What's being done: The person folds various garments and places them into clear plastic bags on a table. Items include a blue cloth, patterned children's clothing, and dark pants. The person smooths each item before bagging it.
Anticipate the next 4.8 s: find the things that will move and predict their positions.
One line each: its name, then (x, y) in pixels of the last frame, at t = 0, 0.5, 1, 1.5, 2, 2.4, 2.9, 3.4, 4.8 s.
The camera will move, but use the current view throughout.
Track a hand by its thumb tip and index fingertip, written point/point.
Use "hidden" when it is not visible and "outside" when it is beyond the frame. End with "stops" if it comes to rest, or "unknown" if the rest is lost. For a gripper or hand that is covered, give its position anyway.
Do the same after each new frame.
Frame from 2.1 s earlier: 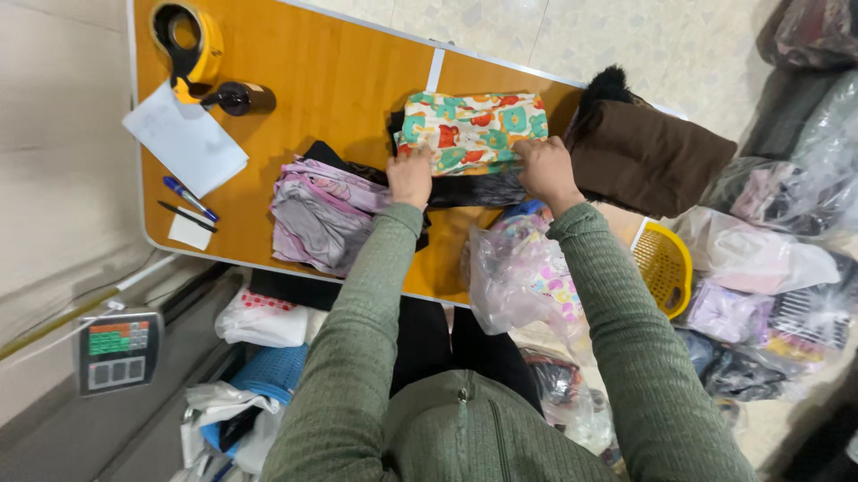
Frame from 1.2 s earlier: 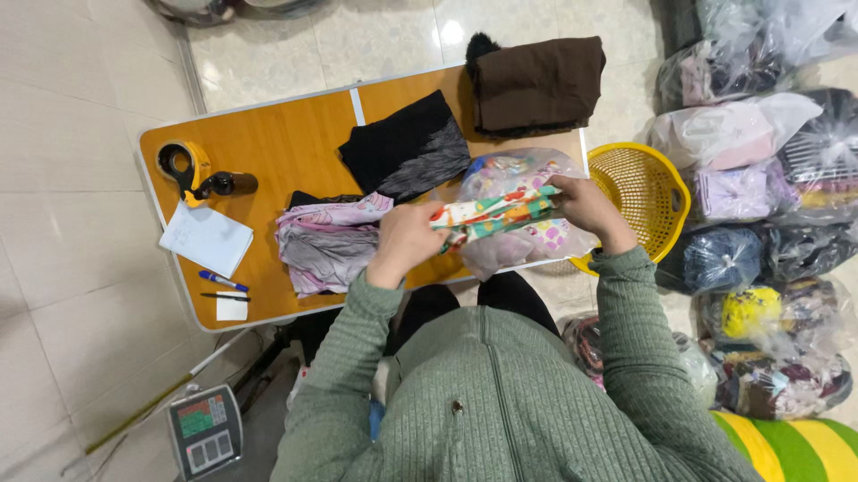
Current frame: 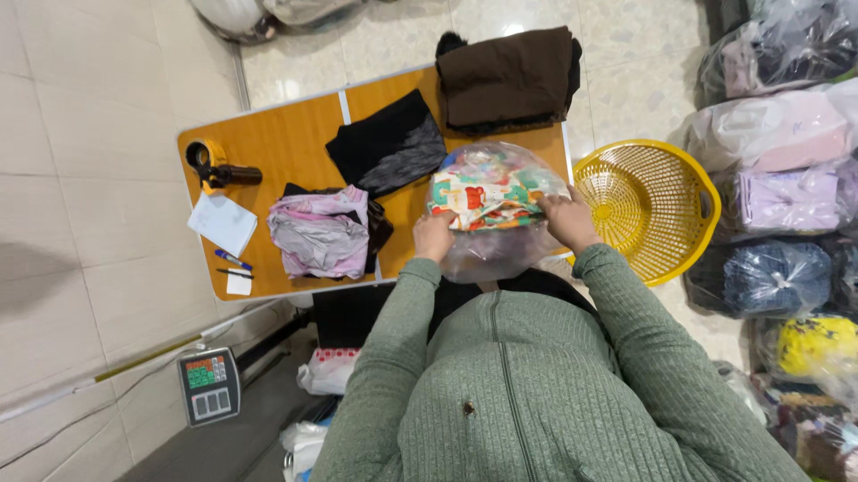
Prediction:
colorful patterned children's garment: (488, 199) (492, 145) (486, 198) (484, 208) (470, 212) (469, 210) (473, 207) (472, 206) (511, 267)
clear plastic bag of clothes: (496, 225) (496, 225) (496, 225) (496, 225) (496, 225) (490, 216) (474, 212) (463, 209) (498, 255)
left hand: (446, 228)/(456, 214) (434, 162)/(446, 140) (449, 229)/(458, 222) (468, 252)/(459, 222) (432, 243)/(419, 218) (401, 221)/(397, 219) (380, 220)/(382, 220) (373, 209)/(373, 211) (505, 274)/(503, 235)
right hand: (550, 214)/(540, 201) (553, 154)/(552, 138) (545, 222)/(535, 214) (509, 237)/(507, 203) (446, 262)/(450, 215) (416, 274)/(434, 221) (419, 267)/(437, 219) (428, 257)/(439, 215) (520, 270)/(531, 227)

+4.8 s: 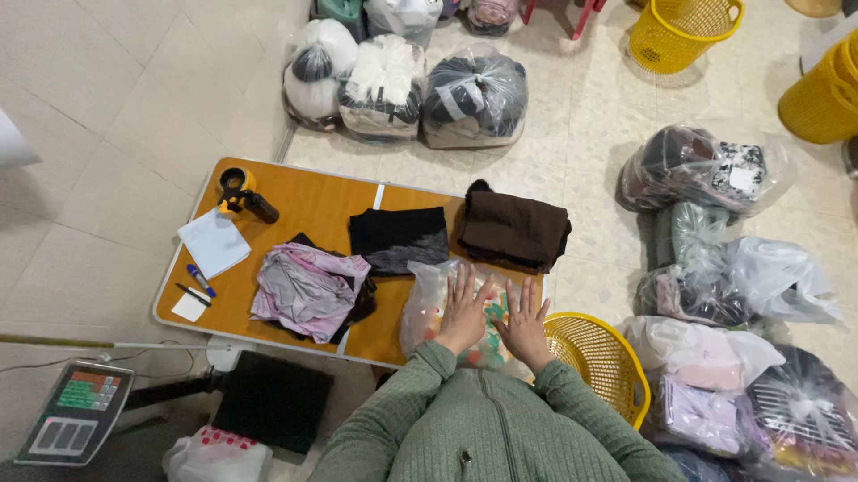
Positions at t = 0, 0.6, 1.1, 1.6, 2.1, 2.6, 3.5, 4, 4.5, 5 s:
colorful patterned children's garment: (483, 321) (437, 315) (430, 301) (435, 290) (456, 276) (463, 267) stops
black garment with gray feather print: (399, 238) (399, 238) (399, 238) (399, 238) (399, 238) (399, 238) (395, 215) (395, 201) (453, 222) (459, 285)
left hand: (481, 312)/(490, 275) (410, 282)/(414, 252) (368, 264)/(369, 238) (353, 269)/(352, 244) (360, 243)/(367, 228) (363, 223)/(371, 208) (365, 210)/(368, 197) (352, 187)/(360, 172) (410, 202)/(424, 191) (421, 314)/(434, 291)
right hand: (493, 318)/(511, 282) (445, 291)/(471, 266) (373, 274)/(384, 243) (366, 279)/(378, 251) (388, 242)/(399, 232) (403, 226)/(404, 207) (415, 217)/(415, 214) (415, 187)/(411, 182) (485, 226)/(481, 212) (488, 319)/(483, 302)

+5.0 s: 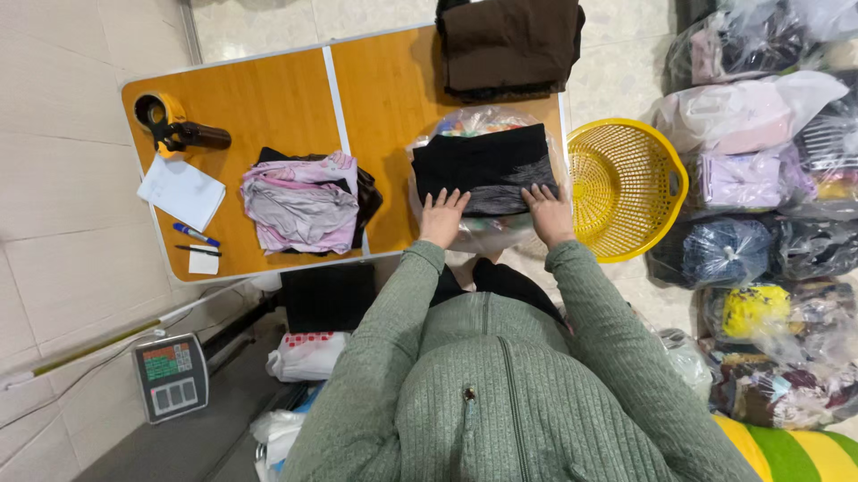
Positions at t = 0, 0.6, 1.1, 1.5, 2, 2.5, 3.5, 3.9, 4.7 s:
black garment with gray feather print: (485, 170) (481, 186) (491, 185) (498, 198) (488, 196) (477, 198) (475, 198) (478, 188) (478, 188)
left hand: (459, 225)/(464, 193) (455, 215)/(465, 193) (510, 223)/(493, 191) (514, 239)/(493, 207) (498, 270)/(475, 242) (457, 262)/(431, 233) (394, 263)/(371, 227) (362, 282)/(326, 258) (258, 251)/(227, 228)
right hand: (535, 204)/(524, 185) (534, 225)/(524, 201) (522, 222)/(547, 181) (525, 234)/(551, 191) (509, 259)/(528, 216) (474, 248)/(496, 208) (431, 269)/(451, 234) (389, 276)/(396, 235) (300, 251)/(323, 216)

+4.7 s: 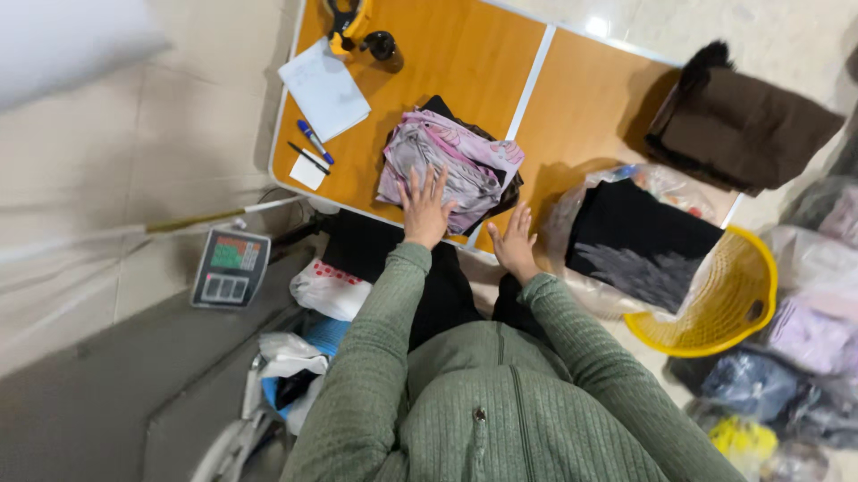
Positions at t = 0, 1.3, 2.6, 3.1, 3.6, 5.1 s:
pile of pink, gray and black clothes: (450, 166) (461, 175) (605, 227) (607, 225) (591, 236) (590, 224)
left hand: (455, 204)/(444, 167) (437, 134)/(426, 110) (640, 228)/(635, 201) (665, 241)/(681, 182) (657, 223)/(665, 192) (676, 282)/(746, 259)
right hand: (486, 223)/(523, 200) (486, 159)/(505, 157) (710, 253)/(731, 240) (691, 252)/(762, 252) (699, 240)/(714, 212) (740, 287)/(745, 276)

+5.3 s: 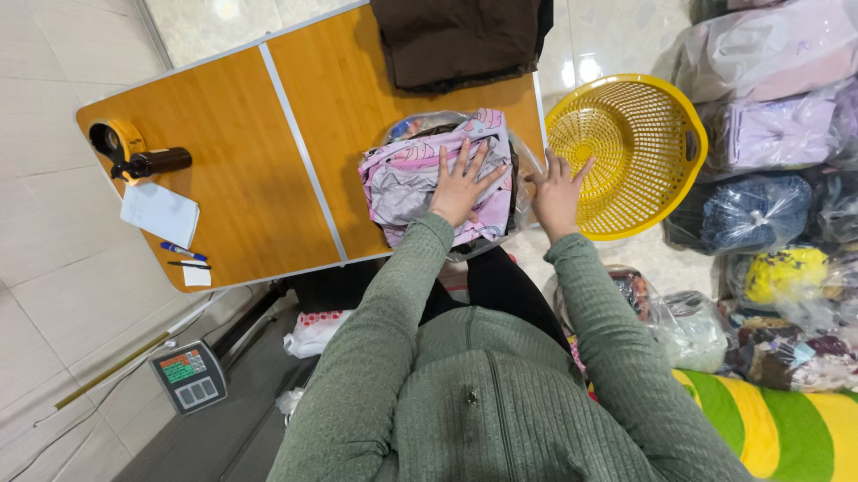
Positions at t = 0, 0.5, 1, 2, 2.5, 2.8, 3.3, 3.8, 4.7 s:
pile of pink, gray and black clothes: (438, 183) (436, 180) (431, 178) (435, 194) (435, 200) (435, 204) (434, 195) (439, 198) (423, 212)
clear plastic bag of clothes: (483, 181) (484, 177) (485, 175) (477, 166) (473, 166) (466, 168) (463, 163) (474, 173) (445, 190)
left hand: (472, 222)/(506, 165) (471, 220)/(503, 162) (470, 220)/(502, 163) (467, 174)/(486, 149) (471, 187)/(487, 175) (477, 182)/(488, 173) (479, 181)/(471, 128) (489, 245)/(503, 209) (406, 236)/(393, 218)
right hand: (536, 187)/(531, 178) (531, 190)/(535, 188) (527, 189)/(528, 192) (525, 174)/(531, 176) (530, 165)/(538, 161) (518, 170)/(521, 166) (503, 179)/(522, 151) (533, 221)/(539, 218) (484, 248)/(513, 201)

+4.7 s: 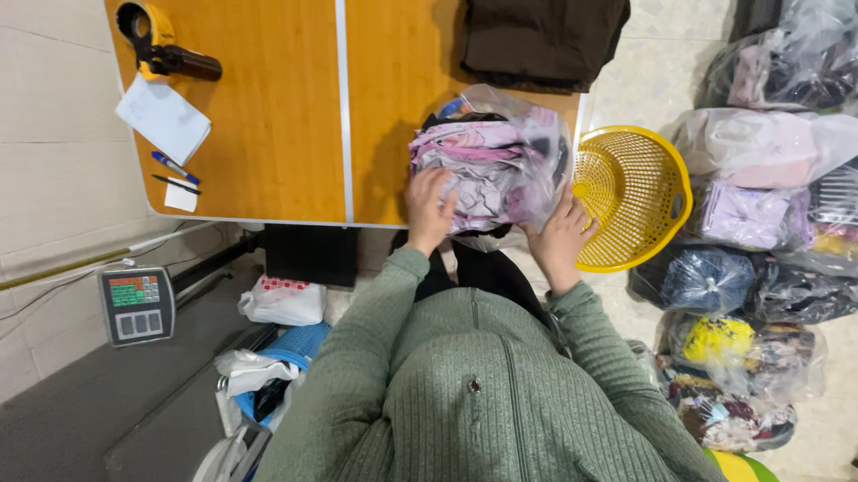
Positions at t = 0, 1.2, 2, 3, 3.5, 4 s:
pile of pink, gray and black clothes: (480, 174) (451, 162) (460, 152) (468, 156) (471, 154) (486, 158)
clear plastic bag of clothes: (503, 161) (466, 157) (466, 147) (472, 150) (456, 142) (465, 146)
left hand: (456, 193)/(449, 172) (391, 159)/(388, 155) (408, 163)/(408, 138) (422, 147)/(423, 154) (401, 124)/(402, 128) (410, 166)/(402, 170)
right hand: (522, 226)/(565, 187) (413, 178)/(438, 135) (417, 162)/(453, 134) (421, 162)/(460, 140) (435, 169)/(456, 134) (422, 162)/(457, 130)

